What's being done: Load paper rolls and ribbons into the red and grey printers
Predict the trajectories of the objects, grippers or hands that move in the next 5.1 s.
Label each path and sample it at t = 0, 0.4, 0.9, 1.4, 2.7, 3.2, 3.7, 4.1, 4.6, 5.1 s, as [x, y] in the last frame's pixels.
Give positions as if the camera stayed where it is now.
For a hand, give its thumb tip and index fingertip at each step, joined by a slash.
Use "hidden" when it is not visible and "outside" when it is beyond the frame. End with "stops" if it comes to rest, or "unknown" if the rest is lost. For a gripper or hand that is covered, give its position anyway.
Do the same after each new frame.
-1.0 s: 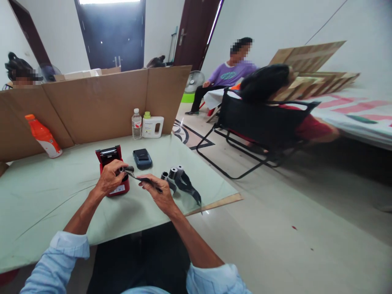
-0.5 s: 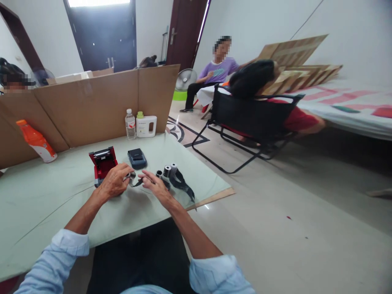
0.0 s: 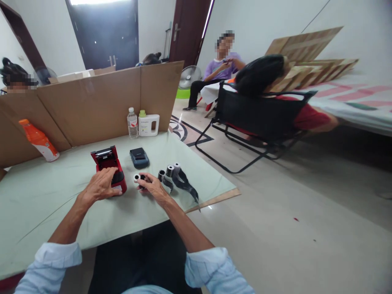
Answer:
roll with long black strip: [139, 179] [138, 178] [136, 178] [130, 174] [186, 158] [183, 164] [184, 169] stops
roll with dark ribbon strip: [170, 171] [170, 171] [170, 171] [170, 171] [170, 171] [170, 171] [171, 164] [165, 156] [110, 169] [111, 175]
left hand: [119, 190]/[120, 175] [112, 189]/[114, 179] [125, 183]/[131, 173] [124, 177]/[131, 174] [184, 157]/[191, 157] [181, 161]/[188, 158] [169, 167]/[173, 161] [163, 158]/[173, 155] [102, 171]/[106, 165] [102, 177]/[106, 173]
right hand: [135, 180]/[137, 175] [134, 179]/[136, 176] [132, 178]/[134, 176] [139, 183]/[139, 177] [201, 183]/[196, 186] [200, 184]/[196, 185] [207, 189]/[212, 178] [180, 183]/[182, 168] [123, 171]/[120, 170] [119, 173]/[113, 172]

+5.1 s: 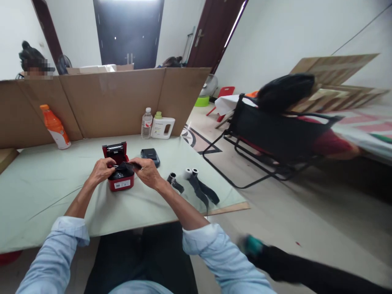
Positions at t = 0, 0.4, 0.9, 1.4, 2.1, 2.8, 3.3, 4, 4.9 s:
red printer with black lid: [119, 169] [119, 169] [119, 169] [119, 169] [119, 171] [119, 172] [119, 171] [120, 170] [93, 169]
roll with dark ribbon strip: [122, 168] [122, 171] [121, 167] [120, 175] [119, 177] [91, 174] stops
left hand: [113, 169]/[116, 166] [112, 170]/[119, 170] [111, 170]/[117, 170] [110, 161]/[113, 161] [108, 171]/[110, 159] [111, 184]/[110, 168] [111, 184]/[110, 168] [112, 184]/[111, 167] [90, 182]/[82, 165]
right hand: [132, 167]/[126, 166] [129, 170]/[121, 169] [128, 164]/[121, 163] [127, 175]/[118, 173] [125, 183]/[118, 178] [129, 182]/[126, 163] [129, 181]/[126, 165] [128, 182]/[128, 164] [101, 183]/[102, 166]

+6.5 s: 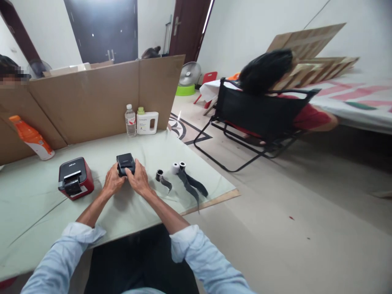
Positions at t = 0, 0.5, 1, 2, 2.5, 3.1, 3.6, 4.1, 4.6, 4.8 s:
small grey printer: [126, 164] [118, 176] [118, 177] [117, 177] [116, 178] [116, 176] stops
left hand: [125, 177]/[123, 165] [115, 185]/[111, 169] [117, 185]/[113, 170] [115, 176]/[116, 175] [114, 177]/[116, 176] [115, 182]/[113, 173] [108, 175]/[111, 173] [108, 174]/[112, 169] [110, 174]/[112, 166] [111, 175]/[112, 166]
right hand: [127, 170]/[134, 159] [121, 188]/[126, 170] [123, 186]/[125, 172] [123, 180]/[124, 169] [123, 180]/[122, 170] [121, 183]/[124, 170] [118, 187]/[124, 168] stops

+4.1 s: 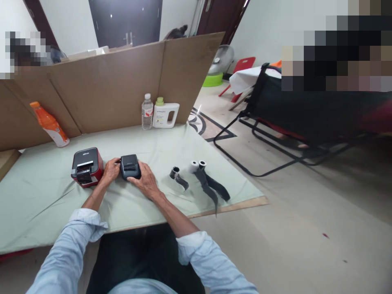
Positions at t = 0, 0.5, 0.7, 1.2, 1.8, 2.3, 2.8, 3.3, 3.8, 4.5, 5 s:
small white roll with grey strip: hidden hidden hidden hidden hidden [130, 163] [130, 163] [130, 160] [129, 157] [176, 151] [182, 162]
left hand: [119, 165]/[123, 160] [121, 165]/[123, 157] [122, 165]/[123, 156] [121, 165]/[123, 156] [122, 166]/[122, 155] [124, 159]/[123, 154] [123, 160]/[125, 153] [127, 161]/[129, 160] [126, 160]/[127, 156] [170, 149]/[179, 149] [178, 163]/[190, 161]
right hand: [129, 177]/[136, 160] [129, 178]/[136, 160] [129, 179]/[135, 160] [129, 178]/[136, 160] [130, 178]/[136, 161] [129, 178]/[136, 160] [132, 174]/[136, 159] [133, 163]/[131, 156] [127, 150]/[127, 153] [192, 162]/[189, 164] [191, 181]/[186, 181]

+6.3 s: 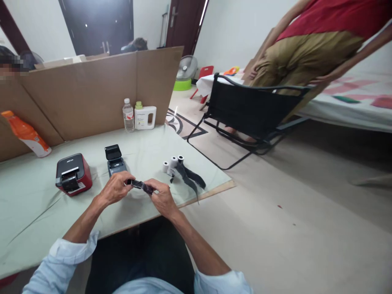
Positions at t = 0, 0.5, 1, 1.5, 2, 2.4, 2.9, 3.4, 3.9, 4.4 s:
small grey printer: [116, 162] [116, 162] [116, 162] [115, 168] [115, 170] [116, 170] [120, 168] [139, 157] [143, 157] [143, 158]
small black roll with short strip: [136, 184] [117, 165] [116, 168] [115, 170] [117, 171] [117, 171] [117, 171] hidden hidden hidden
left hand: [130, 184]/[136, 182] [112, 167]/[116, 163] [110, 170]/[116, 168] [107, 166]/[109, 151] [118, 183]/[113, 165] [119, 183]/[114, 166] [119, 182]/[118, 158] [142, 168]/[137, 148] [142, 166]/[141, 151] [74, 192]/[63, 173]
right hand: [147, 187]/[140, 188] [125, 165]/[116, 164] [118, 169]/[116, 168] [119, 175]/[115, 173] [118, 177]/[116, 167] [118, 179]/[118, 167] [121, 178]/[127, 159] [132, 166]/[141, 152] [134, 169]/[137, 157] [88, 190]/[90, 171]

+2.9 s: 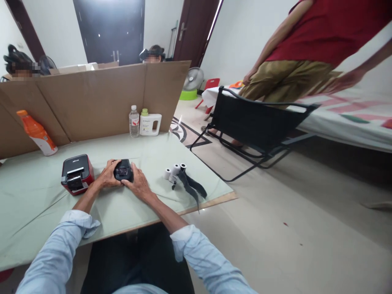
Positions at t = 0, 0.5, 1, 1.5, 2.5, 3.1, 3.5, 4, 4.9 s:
red printer with black lid: [77, 174] [77, 174] [77, 174] [77, 177] [113, 176] [113, 175] [113, 175] [111, 170] [112, 171]
small grey printer: [124, 171] [143, 161] [148, 161] stops
roll with dark ribbon strip: [74, 181] [74, 181] [74, 181] [74, 181] [74, 181] [74, 181] [74, 181] [74, 181] [103, 155]
left hand: [122, 184]/[122, 160] [145, 173]/[141, 152] [145, 171]/[145, 155] [78, 190]/[69, 171] [104, 191]/[103, 178] [103, 189]/[103, 182] [103, 189]/[102, 179] [106, 186]/[107, 173] [105, 166]/[107, 165]
right hand: [124, 180]/[131, 162] [136, 169]/[145, 157] [137, 173]/[141, 161] [91, 190]/[94, 171] [121, 190]/[123, 174] [120, 189]/[122, 174] [120, 188]/[121, 173] [119, 188]/[121, 173] [98, 150]/[100, 153]

